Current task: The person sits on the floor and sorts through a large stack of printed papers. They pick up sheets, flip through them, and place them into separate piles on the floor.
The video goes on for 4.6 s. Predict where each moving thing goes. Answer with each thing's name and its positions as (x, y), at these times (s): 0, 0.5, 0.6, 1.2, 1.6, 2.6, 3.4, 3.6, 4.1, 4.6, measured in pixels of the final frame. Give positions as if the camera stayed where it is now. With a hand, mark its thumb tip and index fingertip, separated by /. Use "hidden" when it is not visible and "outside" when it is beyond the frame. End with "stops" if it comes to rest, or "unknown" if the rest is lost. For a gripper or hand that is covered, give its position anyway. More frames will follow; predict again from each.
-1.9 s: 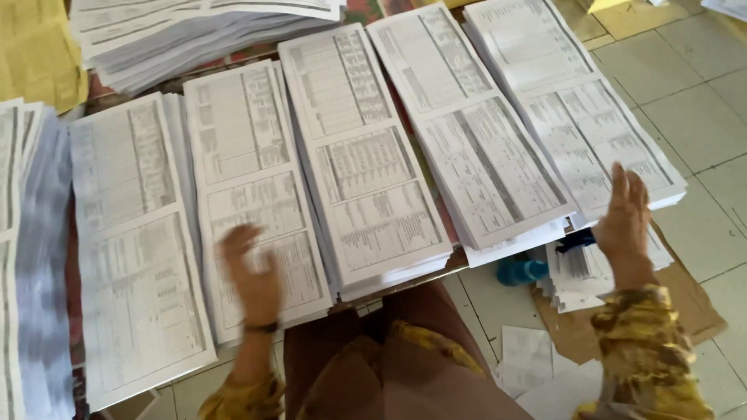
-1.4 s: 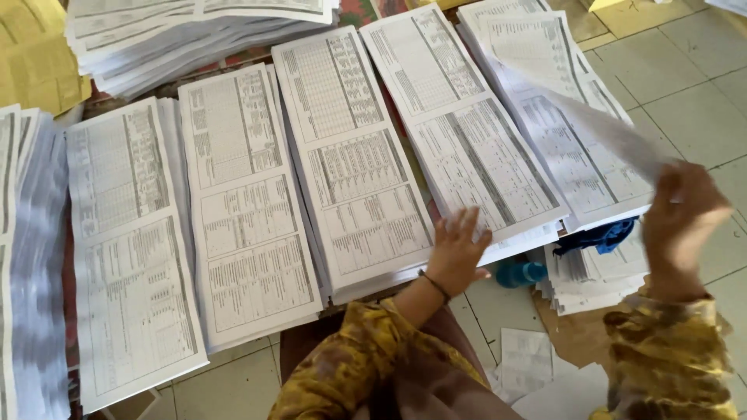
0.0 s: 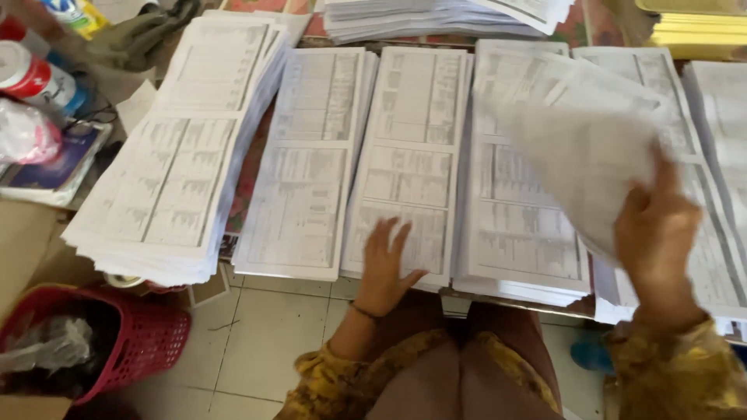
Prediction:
set of printed form sheets: (584, 152) (435, 158) (410, 161) (507, 124) (396, 77) (357, 180) (413, 217) (446, 215) (458, 208) (432, 229)
left hand: (427, 270)/(410, 225) (370, 258)/(372, 255) (377, 254)/(372, 237) (275, 235)/(269, 223) (376, 261)/(381, 248) (321, 290)/(331, 264) (241, 286)/(245, 264) (264, 227)/(276, 207) (285, 200)/(281, 188) (286, 207)/(275, 212)
right hand: (638, 189)/(632, 157) (395, 270)/(389, 249) (400, 256)/(396, 248) (566, 120)/(585, 93) (370, 140)/(375, 135) (331, 292)/(304, 257) (626, 160)/(567, 178) (618, 191)/(610, 192) (614, 225)/(618, 227) (574, 231)/(595, 207)

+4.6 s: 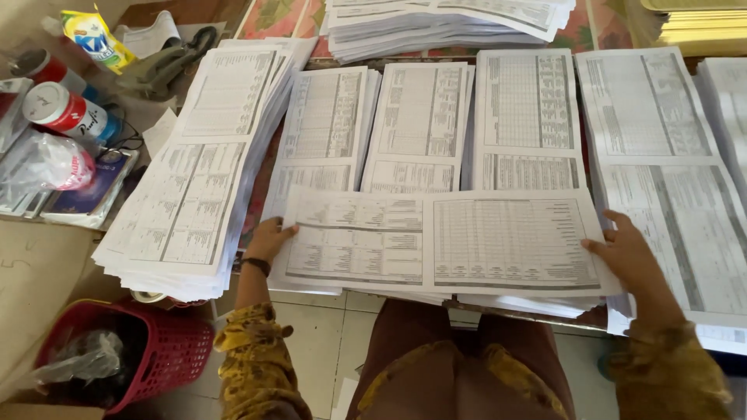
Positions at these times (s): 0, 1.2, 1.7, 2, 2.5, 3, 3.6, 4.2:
set of printed form sheets: (441, 240) (358, 127) (185, 132) (207, 139) (208, 149) stops
set of printed form sheets: hidden hidden hidden hidden hidden outside outside (710, 186)
left hand: (298, 224)/(288, 229) (214, 248)/(206, 225) (135, 255)/(119, 244) (152, 250)/(129, 251) (112, 261)/(107, 248) (328, 209)/(323, 189) (651, 324)/(669, 274) (561, 288)/(557, 235)
right hand: (586, 239)/(608, 213) (555, 227)/(558, 197) (558, 230)/(551, 226) (561, 230)/(553, 226) (549, 233)/(547, 228) outside outside outside

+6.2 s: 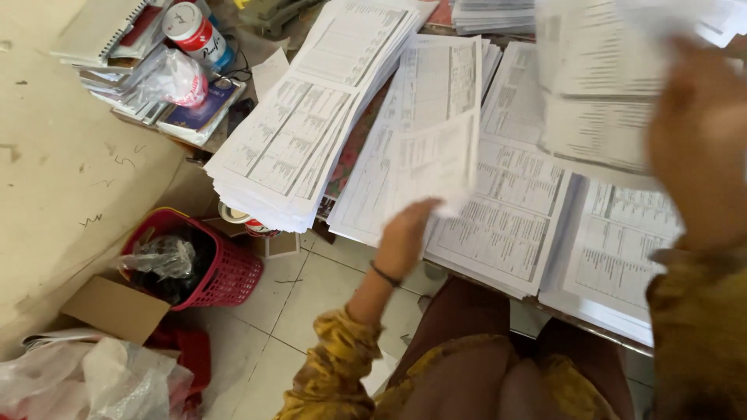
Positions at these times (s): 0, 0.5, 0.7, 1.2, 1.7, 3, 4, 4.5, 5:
set of printed form sheets: (607, 93) (460, 166) (461, 172) (454, 178) (508, 250) (539, 242) (536, 228) (542, 202) (385, 60)
left hand: (428, 216)/(439, 202) (394, 283)/(362, 270) (413, 282)/(422, 281) (397, 276)/(401, 280) (323, 260)/(337, 254) (381, 198)/(365, 192) (370, 189)/(368, 183) (374, 185)/(378, 173) (277, 188)/(274, 172)
right hand: (688, 71)/(665, 38) (429, 266)/(410, 250) (428, 280)/(409, 258) (483, 260)/(473, 229) outside/(710, 252) (717, 285)/(744, 268) unknown

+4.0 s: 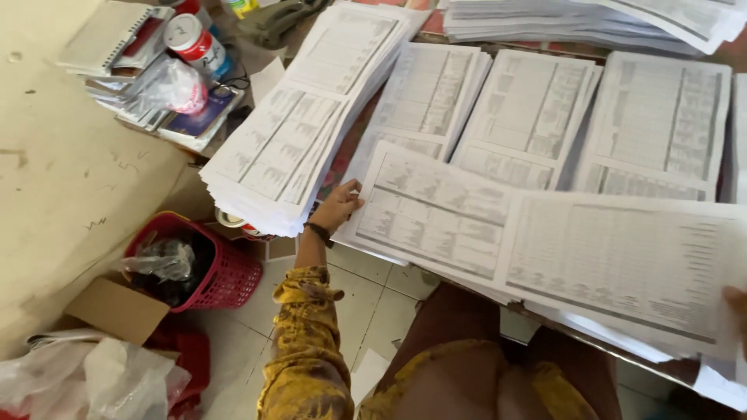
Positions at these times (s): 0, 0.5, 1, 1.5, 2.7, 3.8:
set of printed form sheets: (525, 243) (537, 215) (380, 75) (316, 103) (306, 110) (306, 110)
left hand: (362, 201)/(360, 194) (364, 198)/(369, 185) (267, 201)/(264, 185) (272, 196)/(251, 195) (513, 211)/(520, 192) (645, 341)/(661, 284)

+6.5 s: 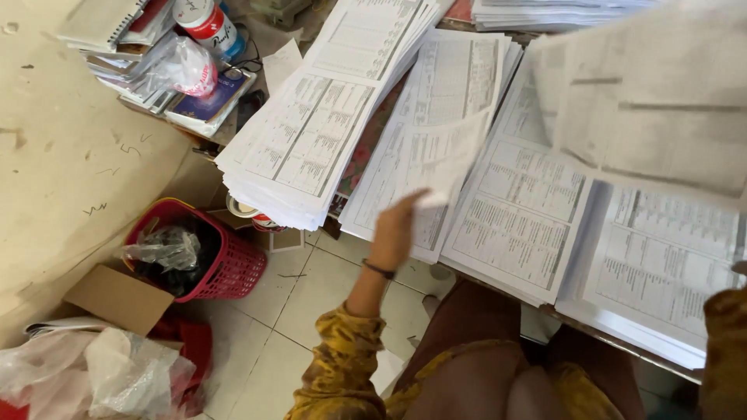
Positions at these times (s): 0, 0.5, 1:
left hand: (414, 211)/(426, 197) (428, 272)/(435, 252) (435, 270)/(445, 282)

